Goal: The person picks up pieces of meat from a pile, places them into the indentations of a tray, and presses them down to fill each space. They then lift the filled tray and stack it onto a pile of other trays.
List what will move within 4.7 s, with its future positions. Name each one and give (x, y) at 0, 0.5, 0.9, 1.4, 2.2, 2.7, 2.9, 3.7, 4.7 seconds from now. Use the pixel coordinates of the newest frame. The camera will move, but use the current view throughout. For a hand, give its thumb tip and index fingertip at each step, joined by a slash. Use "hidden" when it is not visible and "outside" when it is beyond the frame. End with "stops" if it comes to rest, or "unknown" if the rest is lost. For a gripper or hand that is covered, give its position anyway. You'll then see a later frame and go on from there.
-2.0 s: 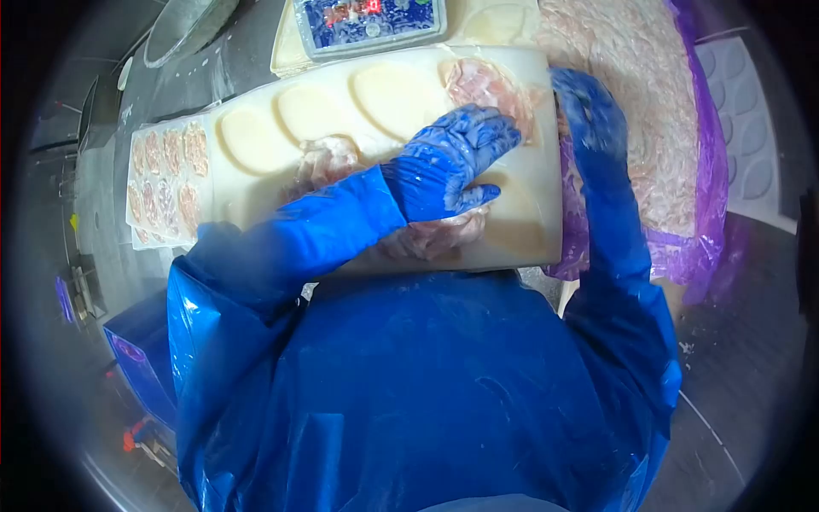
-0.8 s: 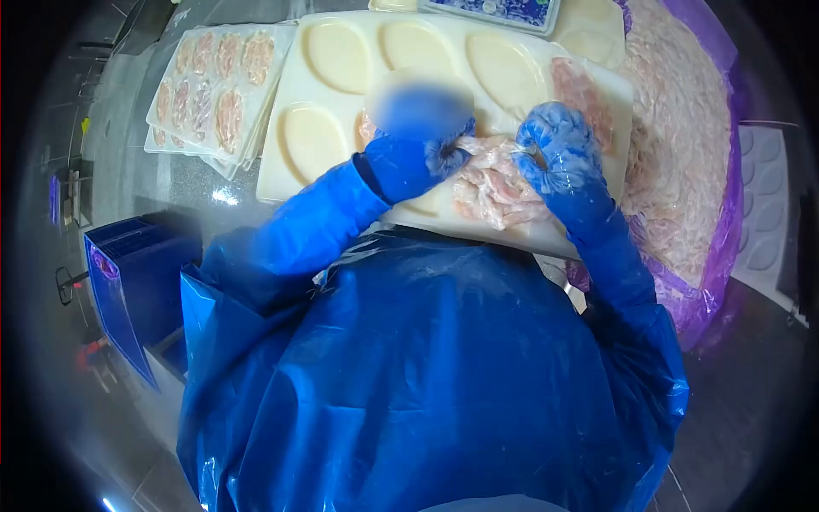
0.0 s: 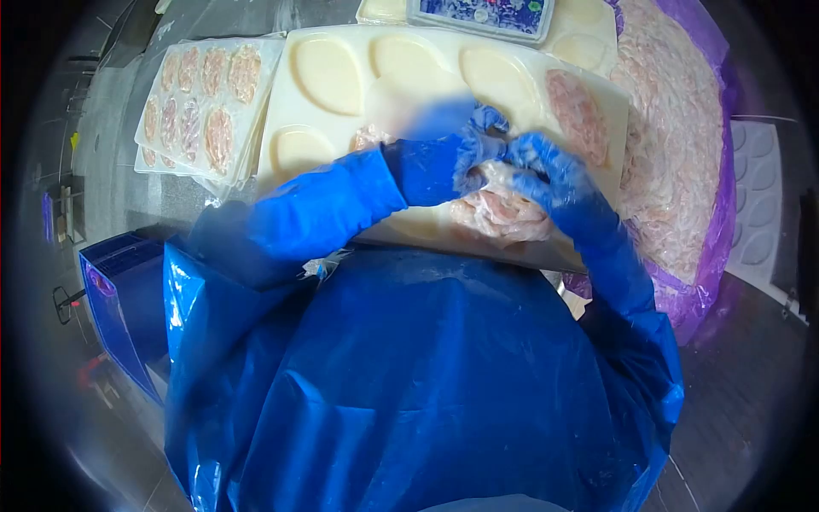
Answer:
pale pink meat slice: (494, 173) (524, 124) (492, 81) stops
glossy pink meat slice: (374, 138) (374, 138) (374, 138) (374, 138) (410, 159) (397, 86) (406, 65) (416, 64) (416, 64)
left hand: (484, 176)/(505, 147) (502, 103)/(525, 73) (449, 82)/(463, 48) (470, 99)/(489, 49) (349, 145)/(347, 122) (362, 108)/(365, 79) (376, 131)/(401, 97) (356, 104)/(372, 70) (465, 201)/(471, 173)
right hand: (517, 173)/(511, 155) (573, 117)/(558, 89) (535, 156)/(532, 112) (487, 120)/(490, 64) (449, 147)/(451, 128) (426, 93)/(413, 75) (468, 72)/(438, 60) (427, 147)/(411, 104) (525, 199)/(529, 165)

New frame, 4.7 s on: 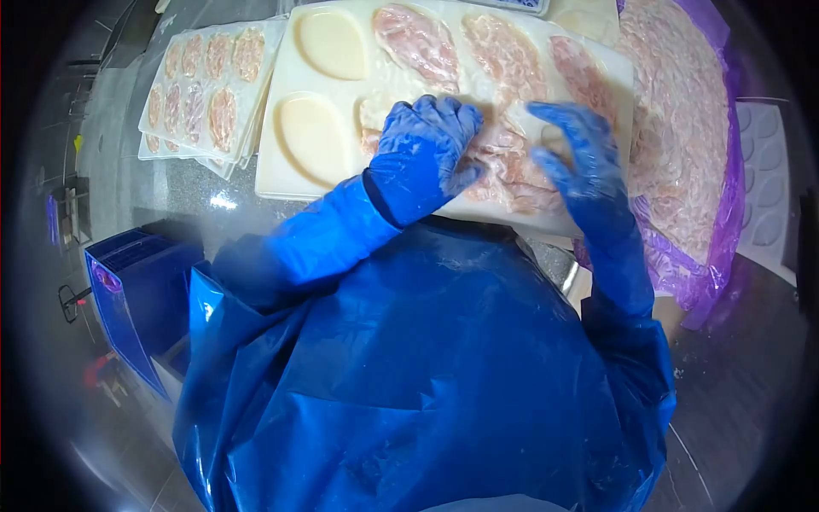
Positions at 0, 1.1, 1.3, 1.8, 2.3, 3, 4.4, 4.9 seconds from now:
ragged pink meat slice: (502, 156) (477, 114) (379, 51) (331, 68) (335, 67) (331, 46) stops
left hand: (473, 159)/(478, 131) (475, 131)/(488, 92) (346, 65)/(359, 34) (306, 45)/(321, 31) (322, 41)/(324, 23) (311, 33)/(302, 21) (280, 75)/(288, 34) (367, 112)/(379, 67)
right hand: (535, 154)/(537, 119) (496, 101)/(475, 88) (384, 20)/(361, 3) (356, 57)/(338, 50) (344, 54)/(335, 34) (368, 65)/(338, 56) (324, 100)/(318, 45) (560, 147)/(559, 122)

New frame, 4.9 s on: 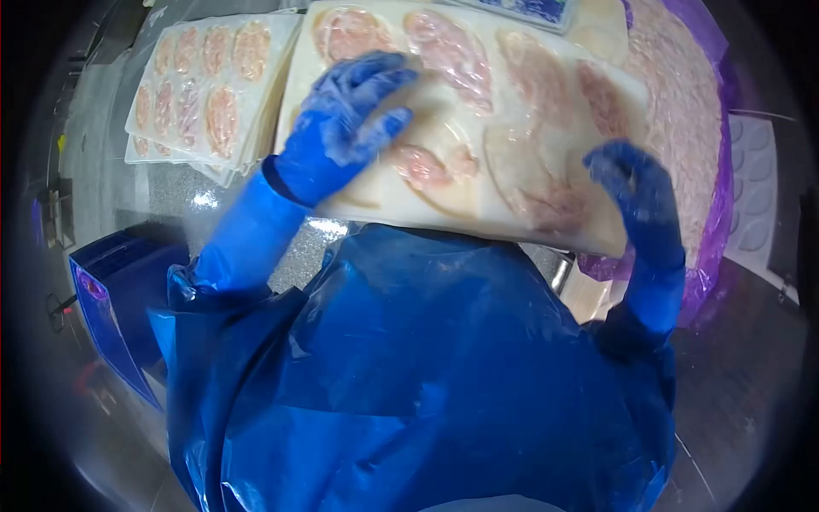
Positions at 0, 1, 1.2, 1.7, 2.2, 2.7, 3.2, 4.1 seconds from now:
long pink meat slice: (553, 205) (375, 117) (338, 134) (376, 154) (357, 158) (336, 152) (338, 142) (356, 172)
left hand: (410, 130)/(423, 82) (323, 170)/(324, 165) (277, 165)/(287, 141) (355, 143)/(357, 115) (296, 158)/(321, 115) (307, 134)/(299, 114) (297, 125)/(292, 106) (316, 181)/(326, 130)
right hand: (591, 178)/(590, 153) (399, 60)/(393, 41) (373, 87)/(363, 77) (380, 111)/(368, 94) (361, 179)/(367, 144) (321, 140)/(318, 112) (360, 119)/(359, 94) (426, 182)/(419, 167)

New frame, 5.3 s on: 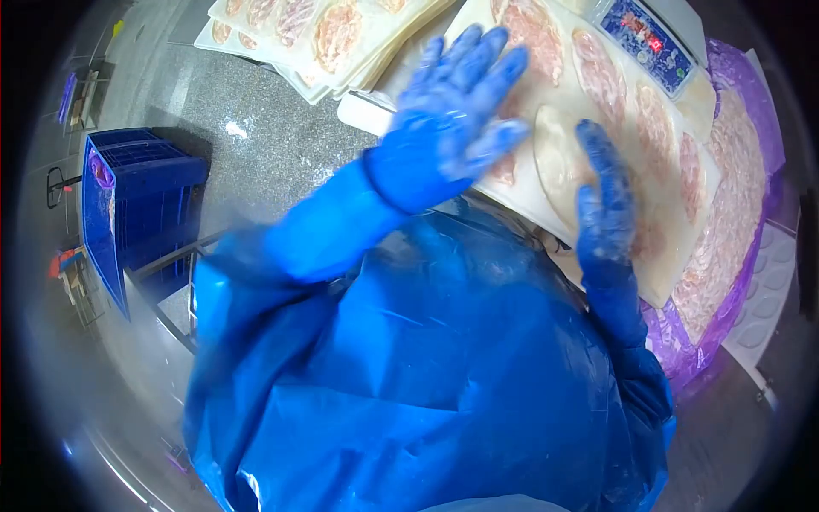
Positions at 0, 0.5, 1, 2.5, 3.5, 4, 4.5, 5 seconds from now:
left hand: (517, 138)/(535, 78) (539, 113)/(550, 58) (641, 184)/(660, 151) (653, 249)/(681, 232) (623, 248)/(640, 236) (662, 250)/(675, 245) (641, 283)/(662, 242) (587, 187)/(607, 178)
right hand: (579, 181)/(583, 134) (677, 241)/(670, 207) (677, 257)/(684, 242) (659, 283)/(683, 256) (694, 277)/(694, 262) (691, 277)/(690, 261) (654, 283)/(675, 249) (633, 294)/(659, 248)

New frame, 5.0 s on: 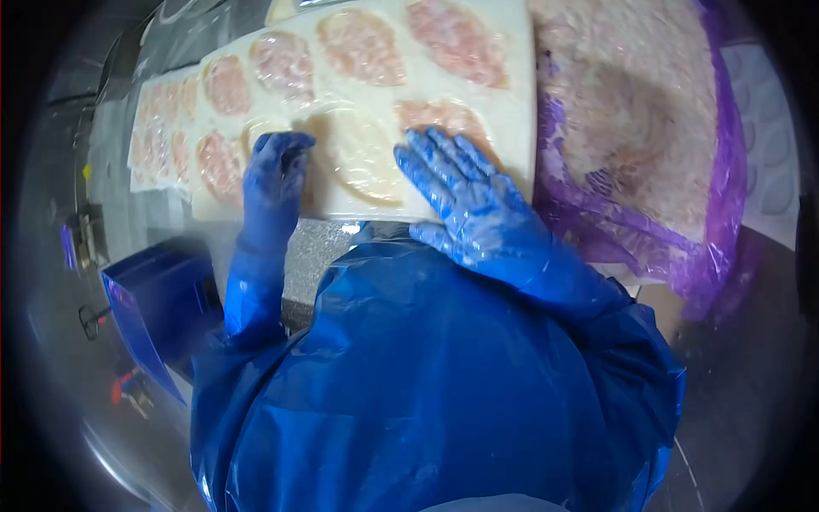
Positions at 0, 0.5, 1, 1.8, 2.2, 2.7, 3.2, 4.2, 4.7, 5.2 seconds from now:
left hand: (297, 162)/(306, 141) (338, 150)/(342, 130) (371, 185)/(383, 140) (500, 214)/(506, 182) (493, 203)/(501, 183) (401, 233)/(408, 171) (377, 198)/(359, 136) (457, 227)/(458, 129) (410, 214)/(406, 135) (531, 249)/(555, 172)
right hand: (415, 232)/(408, 156) (561, 93)/(565, 73) (648, 108)/(632, 89) (521, 207)/(523, 190) (593, 187)/(601, 164) (451, 241)/(455, 159) (419, 198)/(417, 132) (548, 175)/(553, 139) (515, 220)/(514, 207) (634, 158)/(638, 141)

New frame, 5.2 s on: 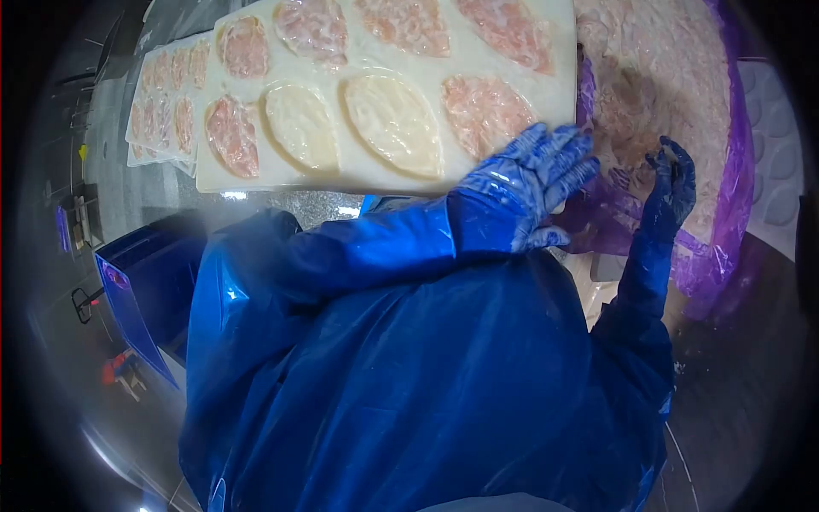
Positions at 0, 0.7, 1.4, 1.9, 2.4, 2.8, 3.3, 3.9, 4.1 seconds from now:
floppy pink meat piece: hidden hidden hidden (614, 141) (582, 101) (385, 122) (390, 129) (346, 118) (356, 130)
left hand: (567, 236)/(596, 161) (489, 219)/(523, 152) (459, 218)/(470, 124) (537, 230)/(568, 148) (540, 157)/(553, 88) (326, 118)/(335, 87) (388, 106)/(402, 75) (350, 110)/(353, 97) (330, 125)/(338, 105)
right hand: (660, 157)/(664, 141) (517, 231)/(525, 177) (564, 205)/(572, 158) (610, 141)/(617, 124) (561, 82)/(573, 46) (438, 95)/(440, 47) (396, 124)/(407, 105) (379, 124)/(379, 88) (393, 128)/(397, 95)

